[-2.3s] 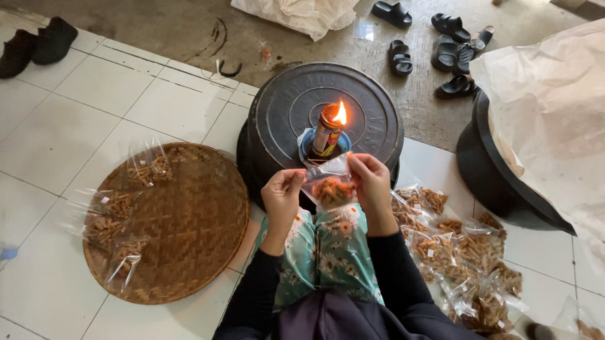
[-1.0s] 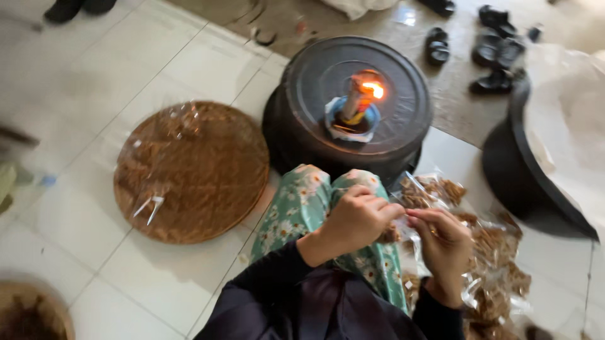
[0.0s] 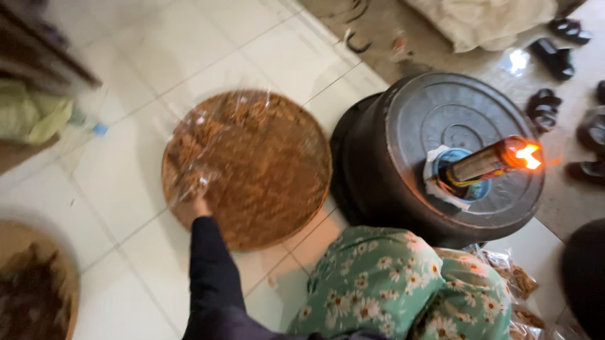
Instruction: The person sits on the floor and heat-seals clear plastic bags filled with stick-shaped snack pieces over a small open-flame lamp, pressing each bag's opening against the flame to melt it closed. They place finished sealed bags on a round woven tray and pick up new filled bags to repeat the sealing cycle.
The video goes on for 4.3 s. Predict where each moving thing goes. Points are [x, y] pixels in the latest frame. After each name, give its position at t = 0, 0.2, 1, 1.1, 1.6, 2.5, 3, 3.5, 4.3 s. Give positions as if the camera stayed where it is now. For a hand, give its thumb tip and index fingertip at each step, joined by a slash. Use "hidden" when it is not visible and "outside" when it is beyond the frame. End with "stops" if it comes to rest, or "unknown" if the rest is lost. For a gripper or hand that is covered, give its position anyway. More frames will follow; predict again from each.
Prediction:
clear plastic bag of snack sticks: [194, 183] [205, 181] outside outside outside [579, 335] [574, 336] outside outside
left hand: [198, 182]/[178, 187] [194, 181]/[192, 183] [443, 301]/[469, 308] [454, 297]/[477, 298] [480, 271]/[482, 267] [478, 270]/[499, 245] [477, 270]/[505, 254] [498, 281]/[501, 268] [494, 270]/[493, 263]
right hand: [492, 311]/[493, 312] [505, 312]/[507, 314] [459, 277]/[453, 256] [484, 290]/[471, 267] [522, 304]/[510, 297] [520, 288]/[537, 269] [518, 288]/[531, 281] [516, 285]/[517, 274] [506, 278]/[511, 270]

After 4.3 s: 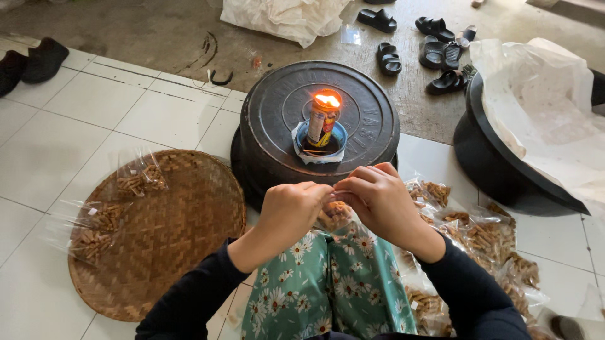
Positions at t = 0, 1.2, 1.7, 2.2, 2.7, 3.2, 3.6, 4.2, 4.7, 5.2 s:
clear plastic bag of snack sticks: [334, 212] [336, 234] [333, 241] [340, 238] [342, 207] [336, 165] [335, 159] stops
left hand: [328, 198]/[328, 193] [317, 217]/[315, 216] [320, 227]/[319, 211] [332, 215]/[330, 205] [334, 173]/[333, 173] [324, 136]/[323, 135] [316, 136]/[316, 139] stops
right hand: [337, 198]/[338, 191] [352, 207]/[345, 208] [345, 219]/[341, 218] [350, 208]/[356, 205] [358, 163]/[346, 170] [345, 131]/[341, 132] [340, 127]/[337, 129] [342, 128]/[340, 131] [346, 127]/[343, 129] [348, 125]/[346, 126]

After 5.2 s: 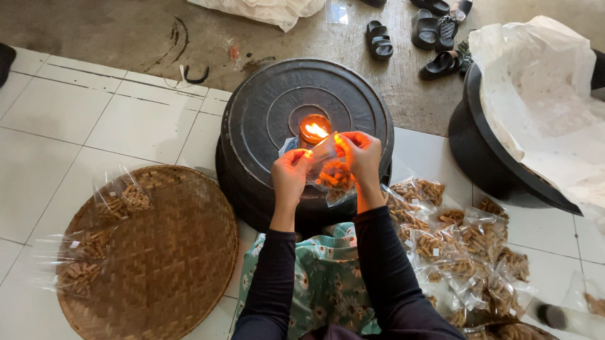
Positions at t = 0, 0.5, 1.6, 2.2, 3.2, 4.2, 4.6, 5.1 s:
clear plastic bag of snack sticks: [332, 172] [333, 168] [340, 164] [344, 164] [351, 162] [359, 160] stops
left hand: [308, 153]/[310, 153] [307, 156]/[306, 155] [310, 154]/[308, 154] [311, 153]/[312, 152] [321, 151]/[319, 149] [328, 148]/[327, 145] stops
right hand: [341, 136]/[338, 137] [342, 132]/[340, 133] [355, 126]/[353, 129] [359, 125]/[357, 127] [372, 123]/[369, 125] [383, 124]/[381, 126] stops

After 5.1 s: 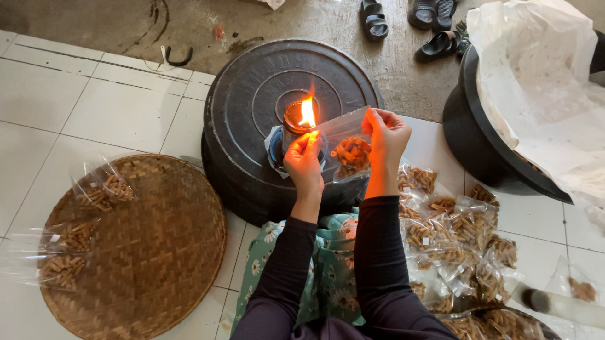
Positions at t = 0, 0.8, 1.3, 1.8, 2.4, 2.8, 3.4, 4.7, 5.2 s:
clear plastic bag of snack sticks: [348, 147] [351, 148] [348, 148] [339, 148] [332, 149] [329, 149] [321, 153] [314, 199] [341, 238]
left hand: [314, 137]/[314, 132] [318, 135]/[318, 131] [314, 136]/[314, 132] [304, 138]/[304, 136] [295, 141]/[296, 139] [290, 143]/[292, 141] [282, 147]/[284, 145] [273, 205]/[264, 191] [320, 234]/[316, 217]
right hand: [373, 110]/[370, 112] [378, 109]/[375, 111] [373, 109]/[371, 111] [363, 108]/[360, 110] [353, 108]/[351, 111] [347, 109]/[346, 111] [337, 111]/[335, 112] [341, 168]/[339, 167] [370, 207]/[369, 203]

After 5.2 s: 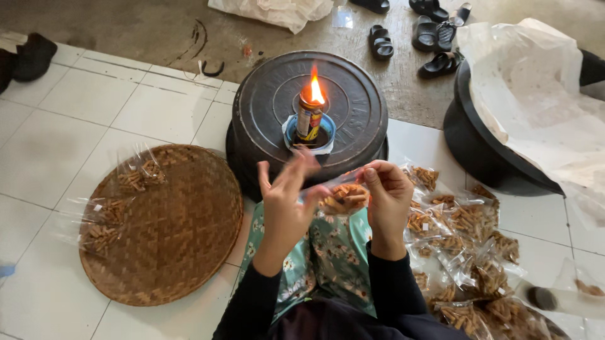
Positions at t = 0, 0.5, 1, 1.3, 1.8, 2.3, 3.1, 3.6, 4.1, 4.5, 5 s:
clear plastic bag of snack sticks: [343, 196] [387, 206] [397, 206] hidden hidden hidden hidden hidden hidden hidden hidden
clear plastic bag of snack sticks: [97, 236] [97, 236] [97, 236] [97, 236] [97, 236] [97, 236] [173, 260] [285, 200] [321, 188] [321, 160] [325, 157]
round woven bamboo tray: [161, 225] [161, 225] [161, 225] [161, 225] [170, 234] [168, 226] [142, 221] stops
left hand: [325, 186]/[322, 174] [388, 194]/[384, 167] [355, 185]/[350, 162] [237, 188]/[231, 182] [191, 303]/[188, 306] [251, 225]/[239, 227] [176, 247]/[173, 240] [297, 206]/[266, 182] [322, 162]/[295, 116] [305, 132]/[310, 130] [303, 136]/[309, 130]
right hand: [367, 169]/[366, 167] [401, 185]/[402, 181] [457, 189]/[452, 189] [469, 194]/[467, 193] [398, 189]/[399, 191] [399, 186]/[400, 187] [417, 187]/[417, 184] [295, 202]/[293, 183] [340, 147]/[338, 148] [350, 133]/[345, 135] [355, 135]/[365, 132]

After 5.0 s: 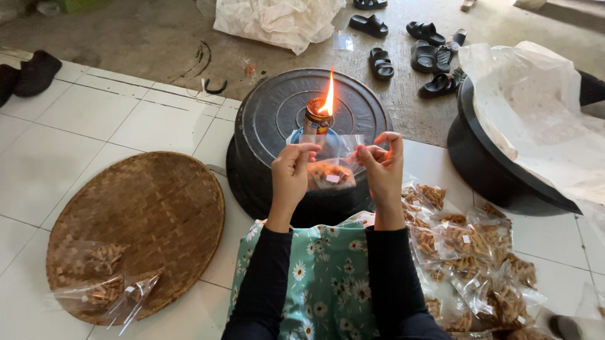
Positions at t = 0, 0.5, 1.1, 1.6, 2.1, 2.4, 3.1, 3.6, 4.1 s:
clear plastic bag of snack sticks: [331, 168] [324, 165] [313, 170] [328, 194] [333, 264] [324, 267] [320, 260] [319, 265] [320, 266]
left hand: [309, 146]/[315, 141] [307, 148]/[304, 130] [294, 148]/[293, 134] [312, 178]/[313, 158] [314, 258]/[314, 236] [306, 239]/[299, 232] [313, 221]/[312, 218] [310, 225]/[306, 223] [299, 232]/[296, 234]
right hand: [361, 147]/[371, 144] [348, 161]/[355, 140] [345, 152]/[356, 143] [364, 176]/[364, 156] [368, 249]/[362, 227] [347, 230]/[344, 223] [336, 218]/[335, 212] [313, 225]/[315, 222] [322, 225]/[324, 230]

